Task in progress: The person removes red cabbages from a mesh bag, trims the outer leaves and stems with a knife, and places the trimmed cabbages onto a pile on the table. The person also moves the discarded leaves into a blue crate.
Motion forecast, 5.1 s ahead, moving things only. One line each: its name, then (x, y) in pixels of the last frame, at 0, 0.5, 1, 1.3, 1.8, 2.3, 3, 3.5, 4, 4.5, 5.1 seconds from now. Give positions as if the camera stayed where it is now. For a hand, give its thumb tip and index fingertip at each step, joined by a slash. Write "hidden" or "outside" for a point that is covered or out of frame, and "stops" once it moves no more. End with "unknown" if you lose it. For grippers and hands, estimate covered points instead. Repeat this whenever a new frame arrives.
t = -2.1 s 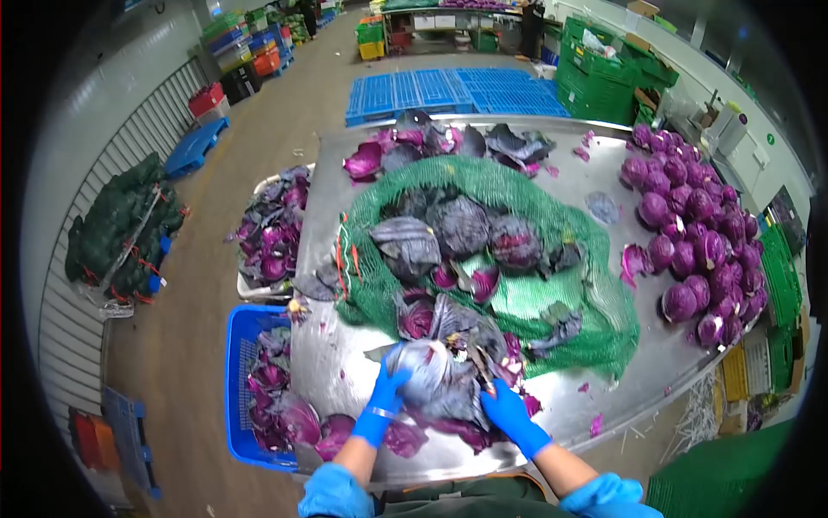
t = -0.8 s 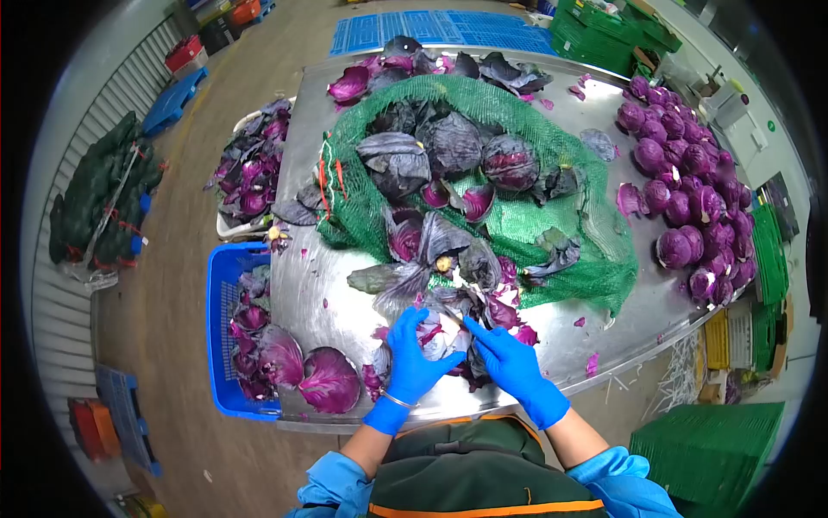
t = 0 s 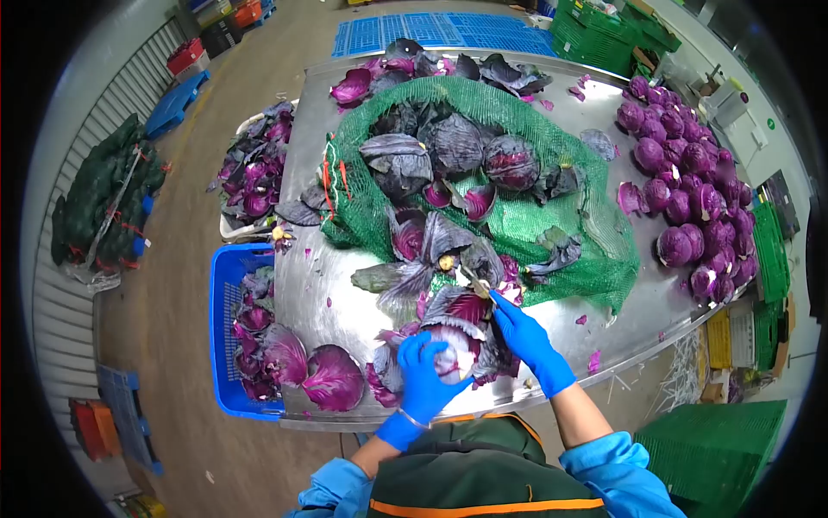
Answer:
knife with red handle: (481, 289) (475, 284) (456, 364) (489, 335) (494, 345) (477, 350) (460, 369) (498, 316) (526, 293) (499, 288) (468, 321)
red cabbage: (446, 354) (434, 377) (440, 372) (436, 373) (455, 358) (430, 374) (442, 375) (441, 383) (426, 365) (432, 389) (443, 374)
left hand: (467, 368)/(440, 336) (452, 403)/(425, 352) (467, 388)/(423, 344) (454, 395)/(415, 352) (458, 416)/(392, 337) (449, 399)/(402, 360) (470, 394)/(428, 353) (449, 424)/(410, 345) (440, 408)/(385, 328) (432, 425)/(419, 339) (438, 433)/(413, 315)
right hand: (495, 313)/(494, 293) (483, 314)/(480, 282) (478, 393)/(472, 370) (472, 369)/(484, 347) (493, 329)/(465, 329) (485, 385)/(483, 359) (484, 399)/(475, 375) (482, 325)/(483, 320) (504, 306)/(504, 295) (482, 303)/(479, 310) (476, 321)/(450, 338)

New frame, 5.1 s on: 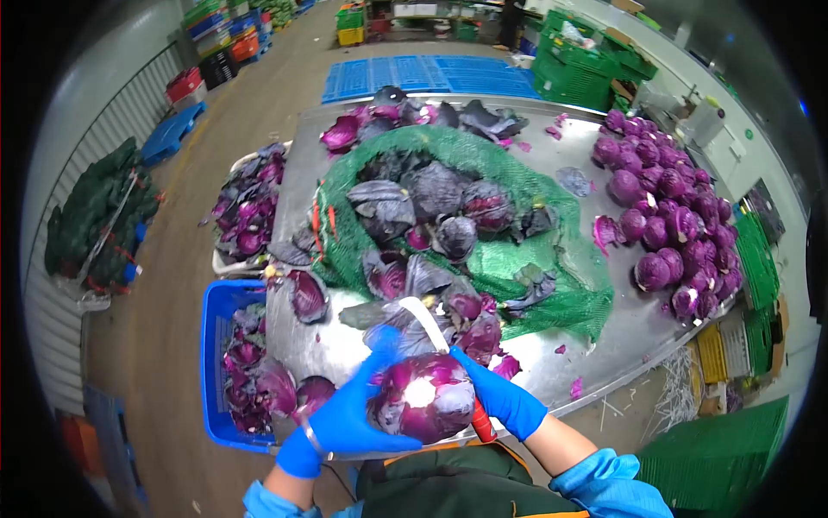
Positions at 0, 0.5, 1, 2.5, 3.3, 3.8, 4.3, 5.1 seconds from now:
knife with red handle: (446, 352) (430, 395) (430, 379) (459, 349) (471, 349) (455, 388) (451, 320) (439, 353)
red cabbage: (423, 398) (415, 397) (409, 398) (415, 414) (406, 403) (392, 391) (393, 406) (352, 370)
left hand: (417, 447)/(393, 343) (440, 415)/(398, 376) (423, 425)/(385, 383) (426, 451)/(410, 380) (412, 433)/(376, 371) (364, 411)/(363, 364) (412, 450)/(368, 364) (305, 382)/(349, 356)
right hand: (454, 352)/(431, 368) (458, 423)/(448, 400) (428, 396)/(445, 366) (447, 352)/(444, 360) (445, 374)/(444, 364) (425, 394)/(429, 373) (449, 343)/(456, 321) (402, 382)/(407, 366)

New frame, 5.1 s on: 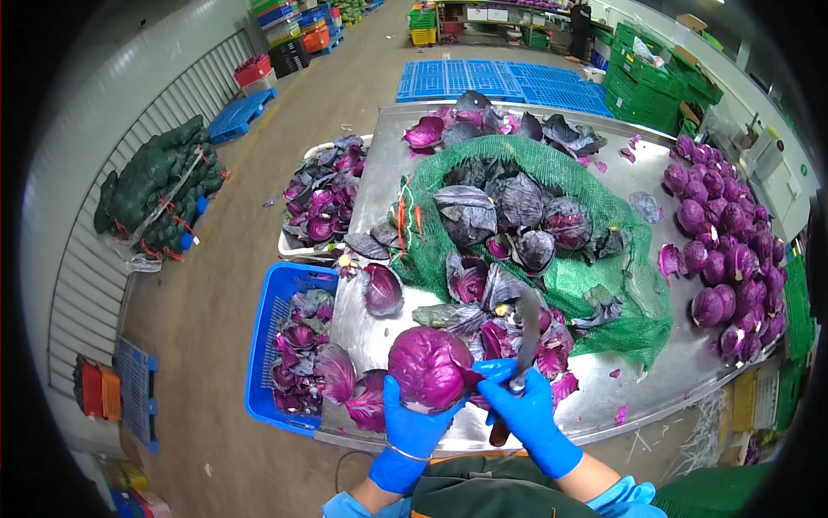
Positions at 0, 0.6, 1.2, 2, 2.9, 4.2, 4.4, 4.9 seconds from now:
knife with red handle: (521, 363) (567, 380) (748, 271) (568, 230) (556, 378) hidden hidden (538, 363)
red cabbage: (430, 369) (531, 363) (767, 242) hidden hidden hidden hidden hidden
red cabbage: (466, 215) (466, 215) (466, 215) (466, 215) (466, 215) (441, 383) (439, 371) (485, 395)
left hand: (382, 376)/(425, 355) (525, 384)/(515, 350) (592, 377)/(595, 347) (408, 247)/(411, 223) (457, 380)/(457, 336) (466, 393)/(440, 348) (469, 380)/(447, 334) (495, 406)/(482, 361)
right hand: (482, 386)/(488, 372) (578, 364)/(555, 348) (770, 263)/(766, 252) (555, 220)/(543, 226) (543, 377)/(543, 369) (487, 395)/(487, 391) (481, 383)/(484, 379) (529, 368)/(528, 362)

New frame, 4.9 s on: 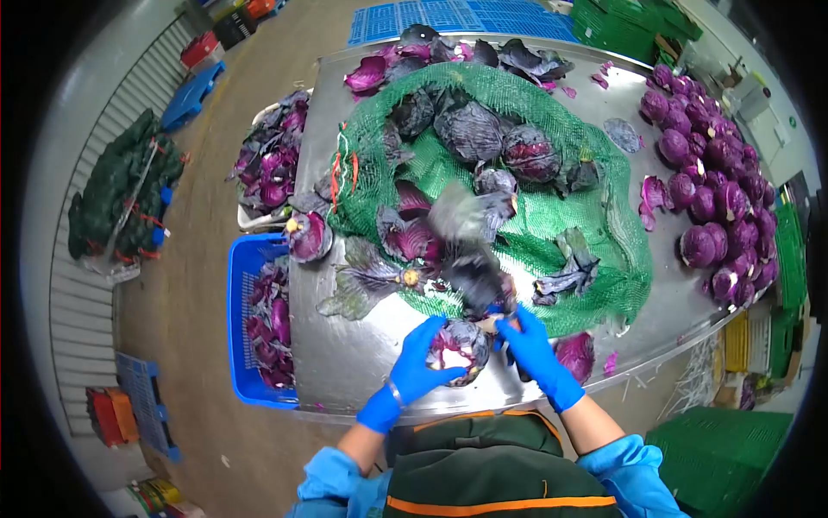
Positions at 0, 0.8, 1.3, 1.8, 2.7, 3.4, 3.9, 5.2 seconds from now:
knife with red handle: (508, 317) (513, 316) (496, 322) (477, 330) (514, 325) (493, 272) (539, 288) (476, 331)
red cabbage: (458, 352) (447, 350) (457, 373) (456, 353) (454, 340) (464, 341) (474, 346) (440, 315)
left hand: (462, 371)/(442, 321) (447, 364)/(417, 326) (471, 392)/(447, 336) (473, 371)/(432, 325) (463, 358)/(432, 309) (479, 366)/(446, 325) (476, 383)/(471, 340) (442, 345)/(411, 304)
right hand: (498, 324)/(497, 316) (511, 335)/(518, 321) (493, 345)/(498, 322) (485, 342)/(481, 325) (512, 346)/(511, 327) (496, 287)/(500, 289) (541, 260)/(526, 267) (454, 313)/(453, 304)

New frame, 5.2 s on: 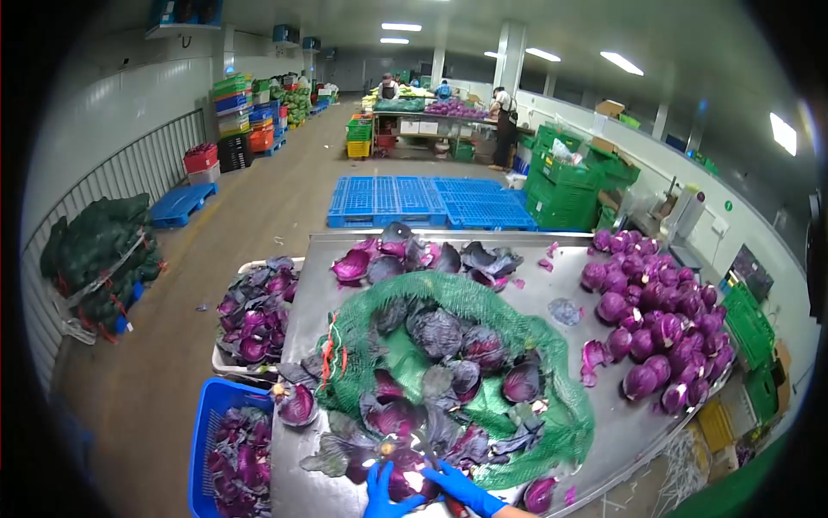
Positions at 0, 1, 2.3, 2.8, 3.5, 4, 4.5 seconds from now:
knife with red handle: (444, 486) (443, 450) hidden hidden hidden (471, 442) (456, 466)
red cabbage: (409, 477) (431, 486) hidden hidden (404, 500) (393, 492) (374, 487)
left hand: (416, 496)/(389, 466) (445, 503)/(409, 470) unknown
right hand: (424, 473)/(422, 466) (451, 466)/(451, 451) unknown

